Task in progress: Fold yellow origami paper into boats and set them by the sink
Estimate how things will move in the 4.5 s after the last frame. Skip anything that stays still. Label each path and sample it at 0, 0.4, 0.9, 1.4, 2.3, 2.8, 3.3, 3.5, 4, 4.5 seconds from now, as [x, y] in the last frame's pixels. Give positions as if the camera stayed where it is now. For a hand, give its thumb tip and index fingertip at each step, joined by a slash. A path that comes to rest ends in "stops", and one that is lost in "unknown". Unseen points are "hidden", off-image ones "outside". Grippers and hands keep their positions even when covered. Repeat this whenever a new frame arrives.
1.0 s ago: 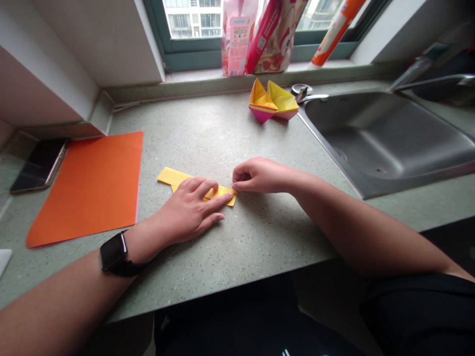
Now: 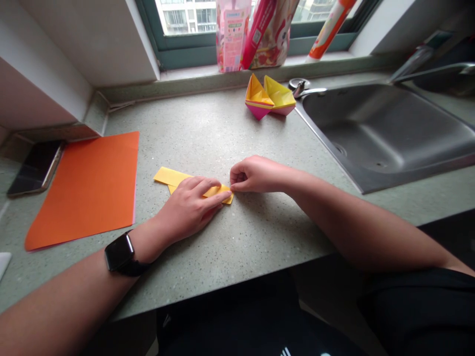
left hand: [218, 203]/[231, 196] [222, 206]/[230, 195] [217, 190]/[217, 190] [222, 186]/[215, 193] [221, 188]/[217, 194] stops
right hand: [233, 189]/[234, 190] [234, 186]/[235, 190] [233, 189]/[235, 190] [233, 189]/[234, 191] [228, 192]/[235, 190] [226, 186]/[234, 187] [239, 192]/[235, 197] [240, 192]/[234, 197] [235, 195]/[230, 201] [231, 197]/[226, 202]

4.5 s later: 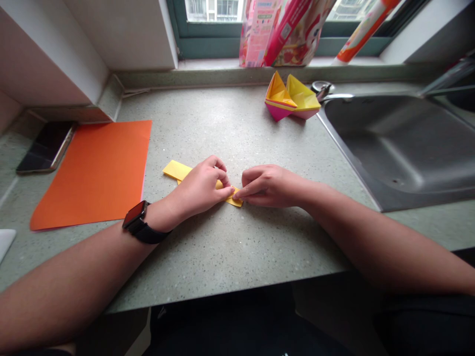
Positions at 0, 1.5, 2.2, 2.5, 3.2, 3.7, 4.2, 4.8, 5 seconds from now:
folded yellow origami paper: [203, 184] [204, 182] [203, 184] [201, 184] [202, 185] [202, 185] [203, 185] [207, 188] [218, 178]
left hand: [233, 190]/[229, 194] [228, 205]/[235, 204] [218, 211]/[226, 207] [220, 213]/[227, 206] [221, 212]/[227, 205] [224, 216]/[234, 200] [224, 215]/[233, 200] [212, 194]/[220, 182] [201, 183]/[205, 176]
right hand: [241, 199]/[234, 203] [246, 201]/[238, 203] [254, 186]/[255, 194] [247, 196]/[239, 200] [243, 193]/[233, 193] [248, 199]/[239, 203] [251, 193]/[243, 198] [246, 201]/[235, 202] [252, 180]/[249, 183]

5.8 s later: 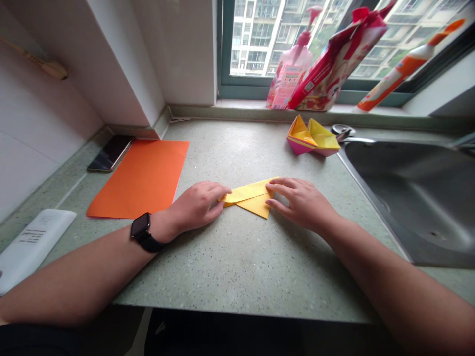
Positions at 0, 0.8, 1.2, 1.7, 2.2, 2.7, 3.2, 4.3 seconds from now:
left hand: [222, 201]/[230, 197] [240, 212]/[245, 205] [241, 212]/[243, 204] [238, 212]/[241, 204] [234, 213]/[239, 205] [231, 213]/[239, 205] [235, 214]/[239, 207] [227, 209]/[235, 213]
right hand: [268, 199]/[265, 190] [246, 214]/[247, 217] [242, 210]/[246, 216] [240, 210]/[246, 217] [239, 211]/[246, 217] [240, 211]/[248, 217] [239, 211]/[246, 217] [240, 214]/[244, 214]

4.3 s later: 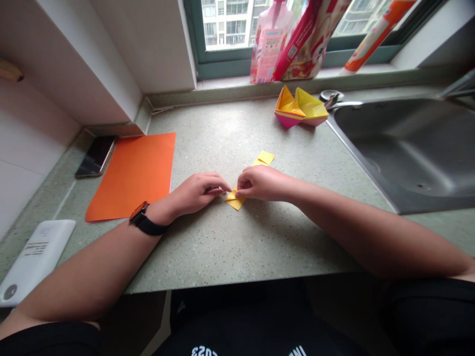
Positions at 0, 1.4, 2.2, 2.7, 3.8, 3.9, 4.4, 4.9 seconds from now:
left hand: [223, 193]/[232, 196] [213, 198]/[229, 205] [216, 201]/[233, 206] [220, 204]/[235, 204] [235, 213]/[239, 203] [235, 214]/[240, 203] [239, 216]/[244, 201] [234, 209]/[241, 201]

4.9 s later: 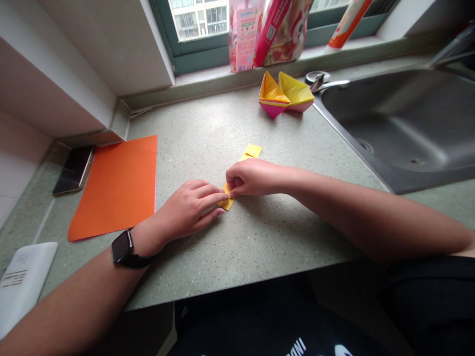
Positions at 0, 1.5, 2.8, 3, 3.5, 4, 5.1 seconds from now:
left hand: [223, 210]/[230, 200] [223, 213]/[231, 203] [219, 208]/[219, 199] [221, 212]/[223, 203] [224, 211]/[227, 206] [223, 212]/[227, 205] [226, 220]/[222, 200]
right hand: [232, 195]/[233, 193] [232, 196]/[233, 192] [237, 168]/[232, 171] [245, 170]/[238, 168] [248, 150]/[257, 150] [248, 148]/[255, 145] [248, 148]/[250, 144]

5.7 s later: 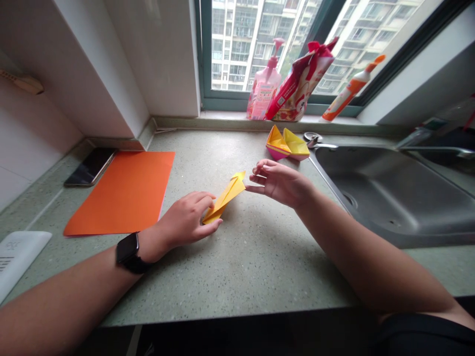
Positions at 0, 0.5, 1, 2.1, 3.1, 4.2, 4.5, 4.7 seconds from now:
folded yellow origami paper: [226, 197] [216, 188] [219, 197] [207, 198] stops
left hand: [219, 221]/[213, 214] [206, 198]/[204, 209] [210, 207]/[216, 196] [216, 213]/[218, 209] [222, 211]/[220, 215] [223, 222]/[233, 217] stops
right hand: [260, 171]/[263, 169] [260, 169]/[260, 170] [237, 201]/[229, 193] [234, 217]/[228, 209] [233, 210]/[232, 213] [233, 204]/[234, 205] [234, 213]/[238, 213] [234, 212]/[238, 213]

